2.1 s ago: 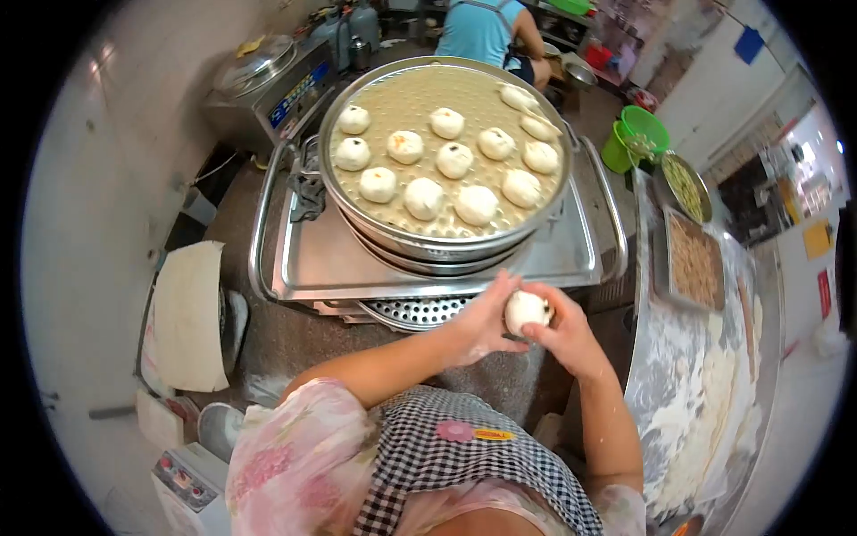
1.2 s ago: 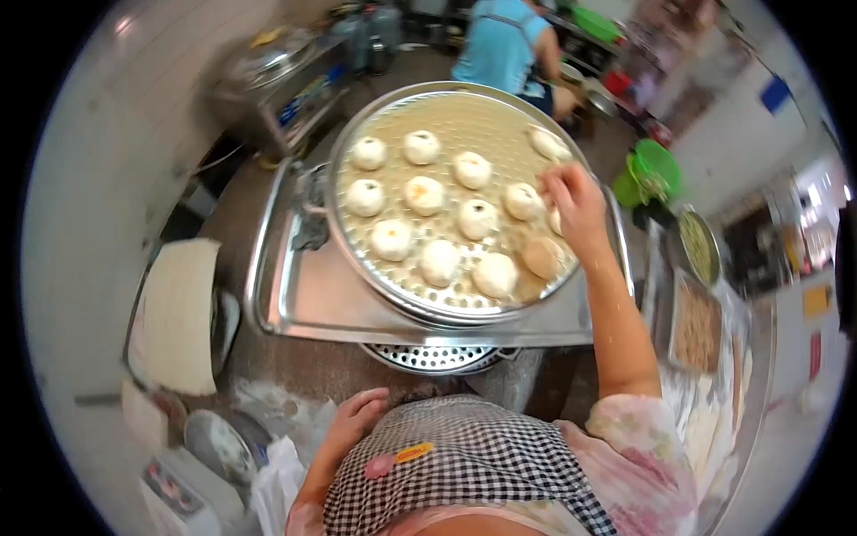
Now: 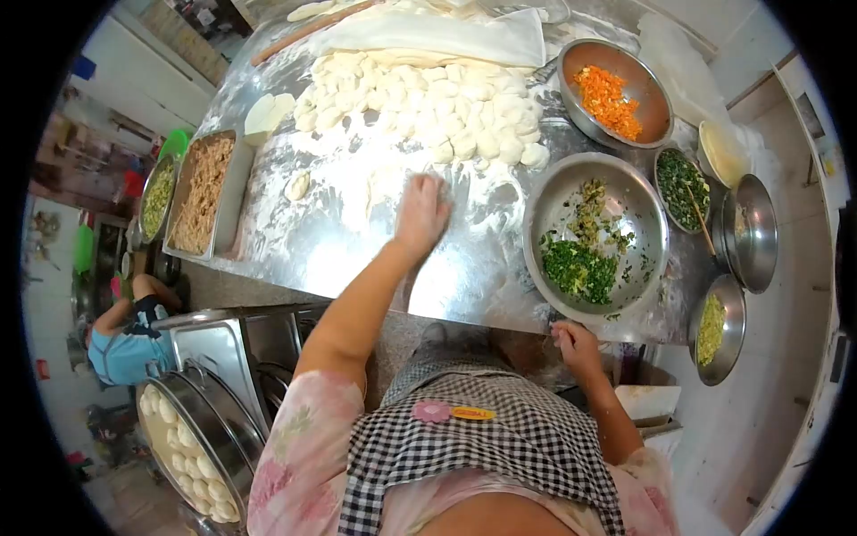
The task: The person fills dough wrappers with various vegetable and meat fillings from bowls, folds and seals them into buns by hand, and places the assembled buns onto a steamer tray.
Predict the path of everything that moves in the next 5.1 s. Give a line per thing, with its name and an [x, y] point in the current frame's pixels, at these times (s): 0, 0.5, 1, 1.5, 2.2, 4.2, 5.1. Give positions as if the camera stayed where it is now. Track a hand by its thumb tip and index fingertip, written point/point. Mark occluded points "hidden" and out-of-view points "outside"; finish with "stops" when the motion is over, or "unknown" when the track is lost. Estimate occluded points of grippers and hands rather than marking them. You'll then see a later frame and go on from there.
white dough wrapper / vegetable bun: hidden [424, 227] [417, 237] [410, 247] [410, 247] [461, 256] [565, 260]
small dough scrap: [297, 185] [297, 185] [297, 185] [333, 231] [407, 318] [307, 219] [307, 219]
left hand: [445, 204]/[440, 184] [416, 241]/[423, 224] [437, 275]/[441, 247] [309, 182]/[300, 168] [417, 321]/[426, 299] [496, 260]/[483, 258] [594, 263]/[589, 248]
right hand: [562, 332]/[557, 325] [562, 366]/[557, 361] [534, 342]/[529, 338] [494, 319]/[489, 315] [413, 306]/[408, 297] [497, 250]/[500, 251] [695, 245]/[693, 246]

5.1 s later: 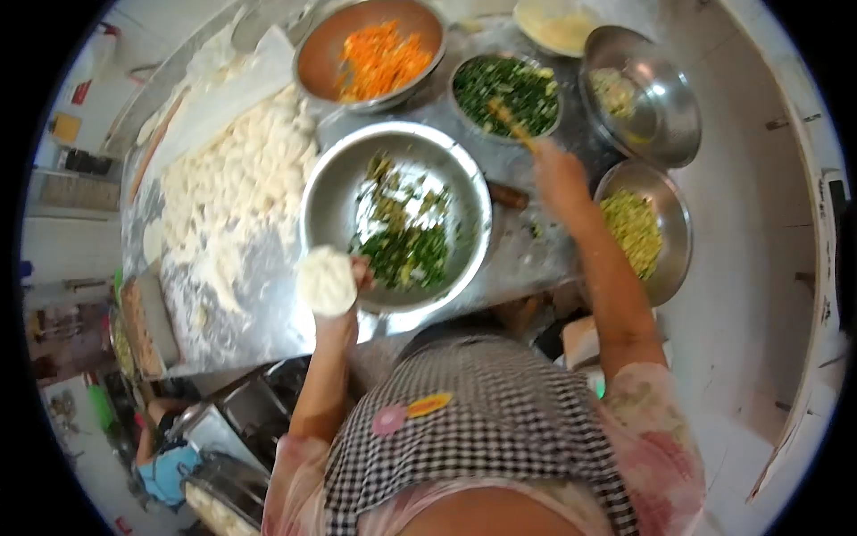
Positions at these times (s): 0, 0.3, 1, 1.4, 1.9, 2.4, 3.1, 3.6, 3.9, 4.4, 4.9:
white dough wrapper / vegetable bun: [325, 281] [329, 251] [293, 278] [282, 294] [403, 247] [608, 227] [635, 237] [634, 228] [636, 234] [639, 240] [675, 236]
flat wooden filling spatula: [514, 127] [522, 137] [536, 172] [507, 147] [633, 279] [636, 274] [638, 268] [636, 264] [634, 262] [663, 250] [691, 238]
left hand: [360, 267]/[342, 257] [368, 236]/[358, 226] [321, 259]/[314, 256] [307, 272]/[297, 270] [437, 235]/[435, 219] [616, 238]/[621, 223] [627, 247]/[629, 222] [633, 245]/[629, 210] [631, 248]/[636, 210] [629, 248]/[636, 221] [679, 255]/[677, 217]
right hand: [538, 154]/[542, 155] [549, 159]/[550, 153] [564, 213]/[558, 193] [540, 189]/[529, 167] [645, 296]/[644, 278] [656, 282]/[653, 268] [652, 295]/[647, 279] [674, 282]/[667, 264] [647, 287]/[644, 266] [652, 290]/[649, 270] [678, 279]/[680, 260]

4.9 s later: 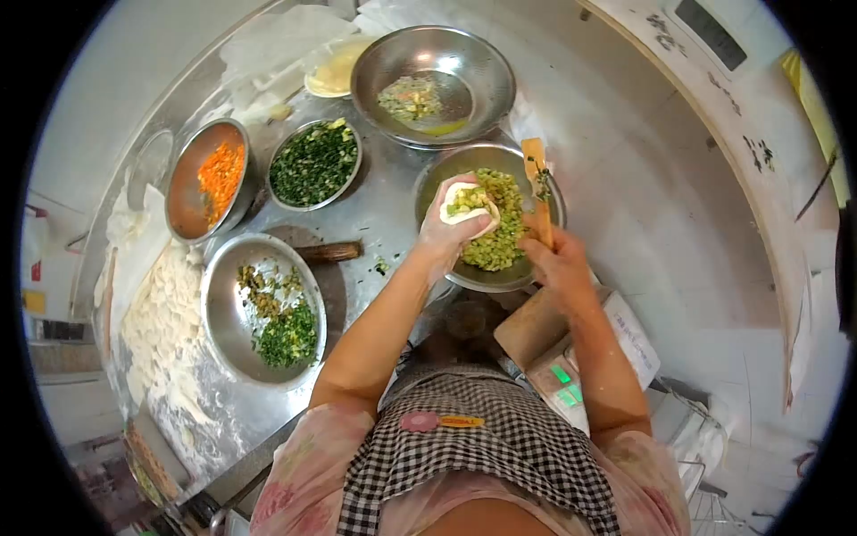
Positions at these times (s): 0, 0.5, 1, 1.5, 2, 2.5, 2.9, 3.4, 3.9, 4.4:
white dough wrapper / vegetable bun: [467, 206] [466, 213] [428, 209] [455, 190] [431, 207] [375, 243] [295, 285] [267, 323] [292, 304] [347, 329]
flat wooden filling spatula: [538, 188] [520, 165] [494, 209] [478, 203] [516, 213] [527, 233] stops
left hand: [493, 221]/[479, 183] [490, 250]/[483, 193] [450, 231]/[442, 195] [475, 207]/[473, 178] [448, 215]/[448, 190] [396, 253]/[404, 206] [331, 302]/[314, 234] [268, 297]/[287, 302] [271, 266]/[308, 254] [349, 299]/[364, 295]
right hand: [524, 241]/[525, 220] [541, 219]/[532, 203] [512, 224]/[499, 222] [522, 239]/[502, 213] [535, 226]/[524, 197] [413, 251]/[407, 230] [323, 278]/[309, 263] [287, 270]/[275, 260] [293, 264]/[294, 258] [370, 316]/[363, 307]

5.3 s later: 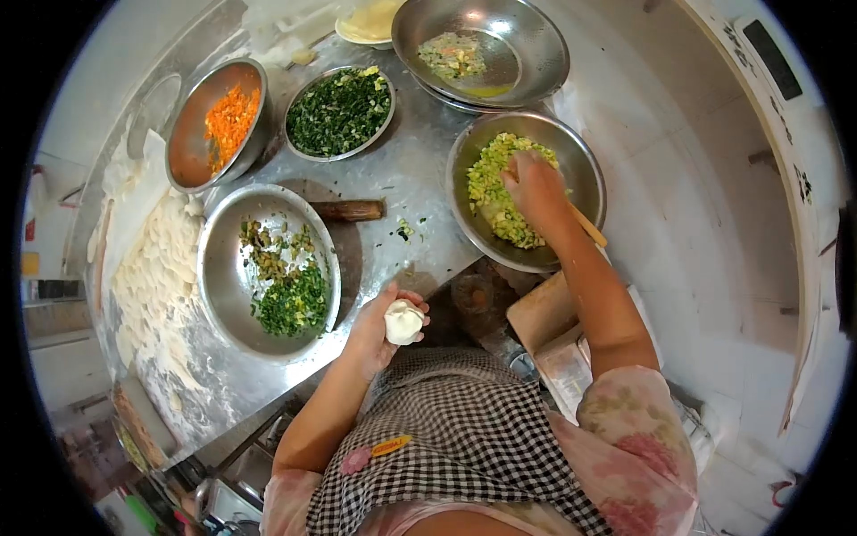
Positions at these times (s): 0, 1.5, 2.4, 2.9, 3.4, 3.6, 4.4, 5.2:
white dough wrapper / vegetable bun: [403, 322] [275, 478] outside outside hidden hidden hidden hidden
white dough wrapper / vegetable bun: hidden hidden hidden hidden hidden [175, 288] hidden [211, 360]
left hand: [390, 282]/[415, 299] [253, 450]/[263, 447] outside [251, 521]/[251, 509] [177, 317]/[169, 304] [178, 296]/[176, 288] [231, 370]/[221, 354] [210, 357]/[193, 337]
right hand: [509, 174]/[516, 168] [272, 470]/[261, 461] outside [235, 483]/[235, 480] [350, 408]/[348, 399] [371, 379]/[369, 370] [363, 371]/[365, 364] [276, 384]/[280, 381]

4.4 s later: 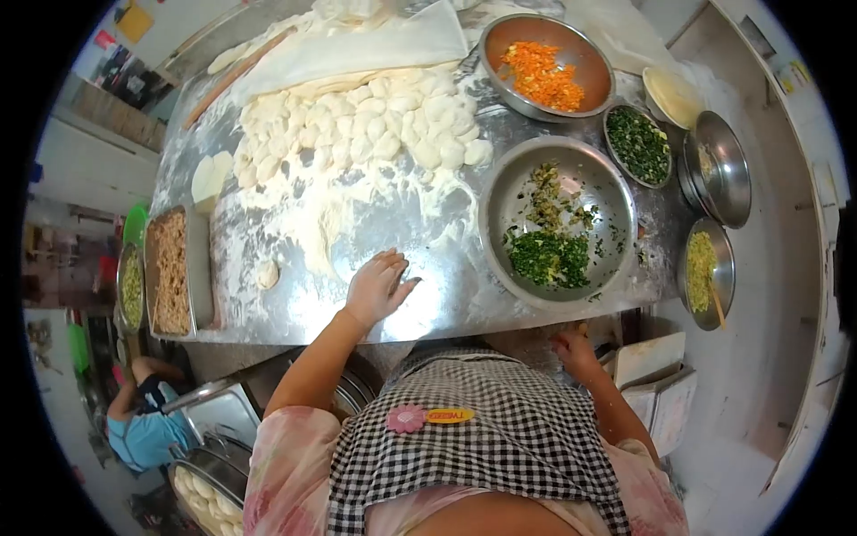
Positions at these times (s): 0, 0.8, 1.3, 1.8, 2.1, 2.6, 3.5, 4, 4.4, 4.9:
flat wooden filling spatula: [716, 300] [716, 300] [716, 300] [716, 300] [709, 289] [716, 285] [703, 282] [707, 282] [710, 291] [749, 281]
white dough wrapper / vegetable bun: hidden [402, 259] [392, 268] [553, 296] [656, 276] [704, 251] [695, 256] [700, 262] [701, 261] [734, 260]
left hand: [413, 282]/[405, 258] [407, 255]/[390, 221] [391, 265]/[381, 258] [579, 303]/[570, 308] [671, 290]/[666, 289] [709, 271]/[708, 249] [690, 271]/[693, 243] [697, 271]/[705, 246] [700, 273]/[706, 244] [736, 280]/[738, 251]
right hand: [557, 345]/[554, 340] [503, 322]/[501, 321] [449, 300]/[448, 293] [644, 276]/[640, 269] [710, 305]/[713, 297] [719, 296]/[718, 293] [706, 294]/[700, 285] [710, 296]/[705, 286] [711, 300]/[706, 296] [741, 307]/[744, 295]

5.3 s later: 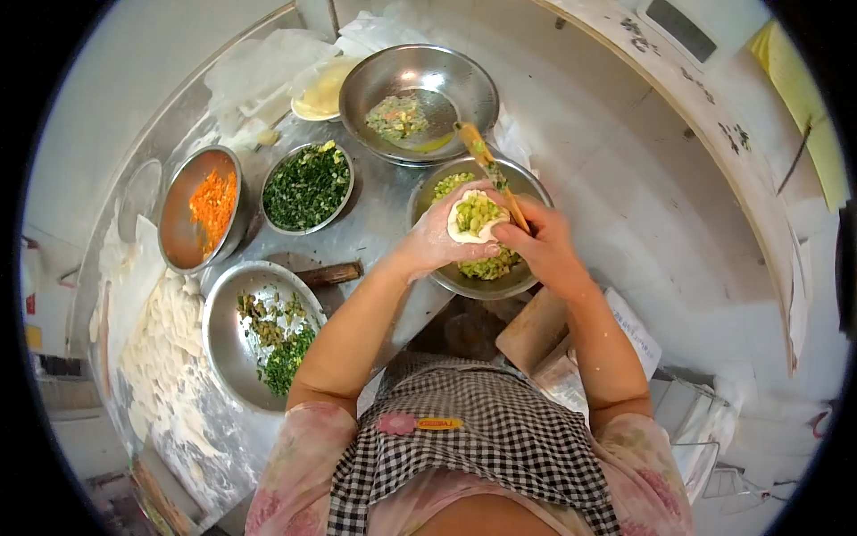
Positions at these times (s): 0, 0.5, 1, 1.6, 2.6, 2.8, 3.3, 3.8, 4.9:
flat wooden filling spatula: [493, 174] [499, 216] [507, 233] [515, 251] [515, 251] [515, 251] [515, 251] [515, 251] hidden
white dough wrapper / vegetable bun: [477, 217] [457, 231] [449, 231] [325, 332] [240, 498] [259, 493] [380, 424] [391, 385] [345, 379]
left hand: [500, 249]/[495, 191] [476, 238]/[475, 222] [477, 241]/[468, 205] [346, 328]/[343, 303] [221, 499]/[223, 482] [233, 480]/[248, 468] [363, 391]/[388, 392] [370, 362]/[390, 364] [315, 365]/[331, 357]
right hand: [498, 228]/[492, 200] [524, 242]/[510, 220] [481, 242]/[476, 219] [347, 323]/[327, 323] [250, 500]/[249, 492] [268, 498]/[255, 493] [385, 429]/[375, 415] [489, 206]/[490, 202] [387, 302]/[389, 297]

